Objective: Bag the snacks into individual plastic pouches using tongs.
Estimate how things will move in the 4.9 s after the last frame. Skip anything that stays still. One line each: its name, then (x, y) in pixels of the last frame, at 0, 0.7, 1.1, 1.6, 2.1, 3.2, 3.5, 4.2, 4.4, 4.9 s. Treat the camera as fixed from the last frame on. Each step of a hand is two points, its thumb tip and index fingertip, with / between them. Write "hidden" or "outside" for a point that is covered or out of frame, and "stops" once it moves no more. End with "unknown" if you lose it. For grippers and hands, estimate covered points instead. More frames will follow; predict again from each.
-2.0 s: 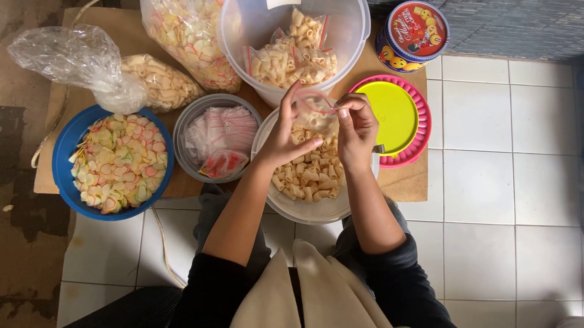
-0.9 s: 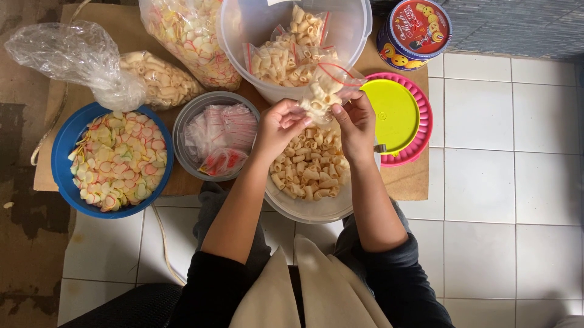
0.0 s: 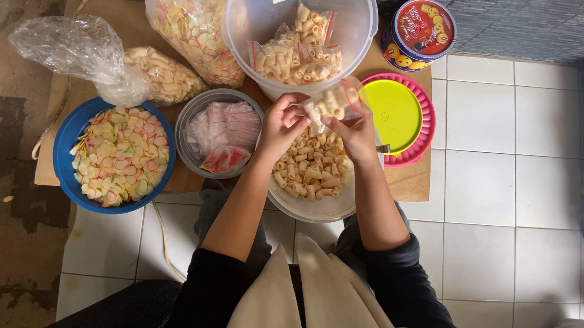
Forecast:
small clear zip pouch with snacks: (332, 104) (327, 108) (328, 108) (332, 107) (335, 106) (338, 108) (338, 110) (320, 90) (309, 88) (305, 94)
left hand: (313, 119)/(308, 104) (319, 118)/(299, 95) (320, 119)/(295, 102) (316, 120)/(295, 91) (311, 114)/(312, 94) (310, 111)/(311, 110) (299, 103)/(306, 98) (308, 112)/(308, 105) (305, 111)/(305, 105) (309, 119)/(309, 111)
right hand: (318, 117)/(331, 96) (318, 121)/(325, 107) (315, 118)/(321, 106) (317, 116)/(326, 111) (321, 114)/(331, 105) (326, 113)/(336, 102) (329, 114)/(339, 101) (310, 124)/(317, 103) (315, 119)/(320, 105) (316, 117)/(316, 110)

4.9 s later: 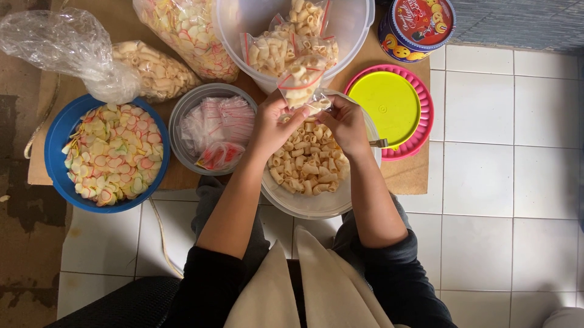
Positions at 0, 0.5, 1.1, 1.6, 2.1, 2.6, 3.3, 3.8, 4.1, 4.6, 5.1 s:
small clear zip pouch with snacks: (303, 87) (312, 108) (307, 119) (313, 128) (306, 122) (320, 117) (312, 121) (315, 125) (316, 126) (318, 119) (323, 121)
left hand: (307, 113)/(306, 105) (314, 126)/(313, 114) (311, 132)/(309, 126) (312, 134)/(306, 134) (308, 135)/(301, 130) (313, 137)/(307, 111) (300, 120)/(300, 120) (300, 119)/(295, 120) (308, 127)/(300, 102) (319, 140)/(312, 110) (315, 135)/(316, 112)
right hand: (314, 112)/(314, 104) (321, 128)/(315, 115) (325, 128)/(323, 117) (325, 129)/(324, 125) (319, 130)/(326, 107) (343, 112)/(344, 112) (327, 116)/(329, 117) (342, 110)/(340, 112) (337, 113)/(338, 116) (343, 110)/(343, 112) (322, 117)/(329, 115)

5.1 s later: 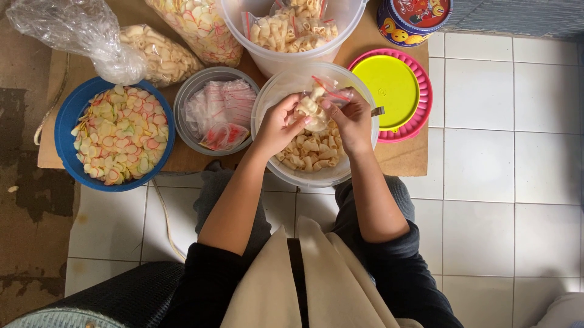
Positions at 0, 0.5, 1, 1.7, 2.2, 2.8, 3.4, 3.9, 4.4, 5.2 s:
small clear zip pouch with snacks: (319, 104) (315, 109) (316, 110) (315, 116) (310, 119) (321, 112) (303, 99) (307, 107) (314, 117) (314, 118)
metal tongs: (377, 112) (377, 112) (377, 112) (377, 112) (377, 112) (377, 112) (371, 117) (431, 100) (387, 109) (378, 112)
left hand: (312, 118)/(313, 96) (312, 119)/(312, 94) (311, 121)/(312, 93) (314, 115)/(311, 98) (300, 107)/(301, 105) (319, 119)/(314, 105) (299, 109)/(291, 81) (297, 116)/(295, 87) (304, 124)/(310, 96) (303, 125)/(308, 101)
right hand: (319, 100)/(325, 98) (319, 104)/(332, 108) (322, 111)/(333, 107) (317, 108)/(331, 103) (318, 110)/(326, 108) (338, 98)/(345, 102) (361, 115)/(378, 102) (445, 96)/(449, 95) (405, 104)/(406, 103) (390, 113)/(394, 106)

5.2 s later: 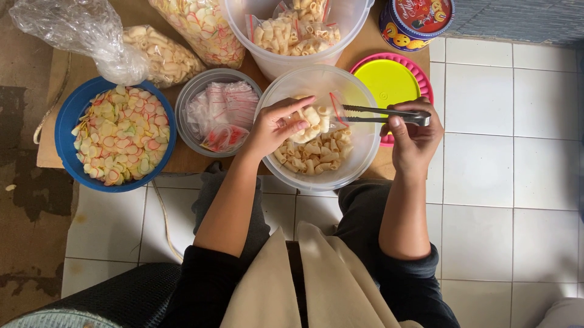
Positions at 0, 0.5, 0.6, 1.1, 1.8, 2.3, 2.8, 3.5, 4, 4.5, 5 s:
small clear zip pouch with snacks: (318, 119) (317, 124) (317, 122) (318, 120) (312, 127) (313, 125) (312, 123) (310, 122) (310, 121) (307, 110) (317, 128)
metal tongs: (383, 115) (374, 120) (372, 117) (358, 110) (350, 114) (360, 112) (367, 117) (363, 120) (400, 122) (332, 130) (353, 122)
left hand: (306, 126)/(312, 102) (309, 128)/(316, 102) (313, 125)/(316, 97) (295, 102)/(302, 88) (287, 101)/(289, 91) (285, 100)/(288, 92) (287, 100)/(287, 92) (288, 102)/(283, 88) (288, 103)/(284, 89) (283, 99)/(274, 86) (312, 113)/(319, 107)
right hand: (393, 116)/(397, 109) (386, 117)/(389, 110) (386, 112)/(387, 109) (371, 102)/(372, 107) (358, 104)/(365, 105) (368, 101)/(375, 100) (373, 106)/(383, 105) (368, 111)/(377, 110) (418, 118)/(430, 114) (329, 118)/(331, 116) (336, 120)/(339, 120)

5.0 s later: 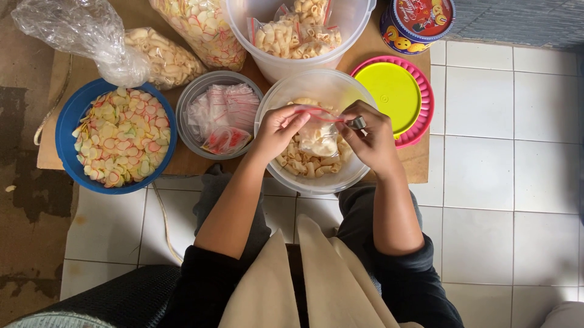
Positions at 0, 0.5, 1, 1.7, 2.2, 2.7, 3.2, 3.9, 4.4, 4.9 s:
small clear zip pouch with snacks: (318, 130) (307, 115) (304, 131) (309, 144) (309, 141) (298, 124) (296, 127) (299, 125) (300, 126) (301, 129)
metal tongs: (353, 124) (370, 114) (349, 132) (335, 141) (349, 138) (367, 112) (335, 112) (342, 109) (369, 119) (337, 124)
left hand: (313, 115)/(320, 109) (301, 111)/(313, 96) (306, 119)/(318, 108) (317, 123)/(326, 123) (316, 122)/(328, 124) (287, 107)/(301, 103) (284, 107)/(302, 102) (283, 107)/(300, 102) (291, 110)/(307, 105) (296, 108)/(312, 105)
right hand: (337, 122)/(340, 122) (378, 121)/(386, 116) (345, 141)/(350, 127) (332, 141)/(335, 133) (350, 140)/(352, 129) (373, 114)/(376, 102) (333, 116)/(334, 106) (341, 109)/(348, 101) (372, 121)/(385, 112) (336, 126)/(343, 118)

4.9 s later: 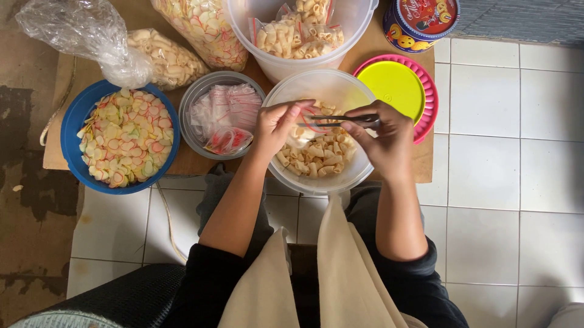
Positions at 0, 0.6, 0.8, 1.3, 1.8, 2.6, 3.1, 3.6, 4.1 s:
small clear zip pouch with snacks: (304, 127) (301, 123) (301, 122) (294, 118) (292, 117) (296, 117) (306, 130) (307, 139) (307, 139)
metal tongs: (340, 121) (343, 121) (344, 121) (336, 118) (330, 112) (366, 89) (363, 120) (350, 136) (350, 137)
pale tube-shaped snack piece: hidden hidden hidden hidden hidden (330, 81) (323, 115) (314, 142) hidden
left hand: (298, 105)/(315, 102) (294, 103)/(309, 102) (294, 103)/(309, 102) (273, 97)/(291, 92) (269, 93)/(287, 86) (277, 97)/(293, 90) (301, 111)/(312, 108) (311, 120)/(321, 122) (315, 117)/(322, 126)
right hand: (339, 123)/(346, 115) (344, 121)/(350, 114) (346, 121)/(354, 113) (336, 120)/(340, 110) (330, 119)/(334, 111) (372, 90)/(383, 83) (371, 120)/(380, 111) (357, 135)/(362, 125) (357, 133)/(363, 123)

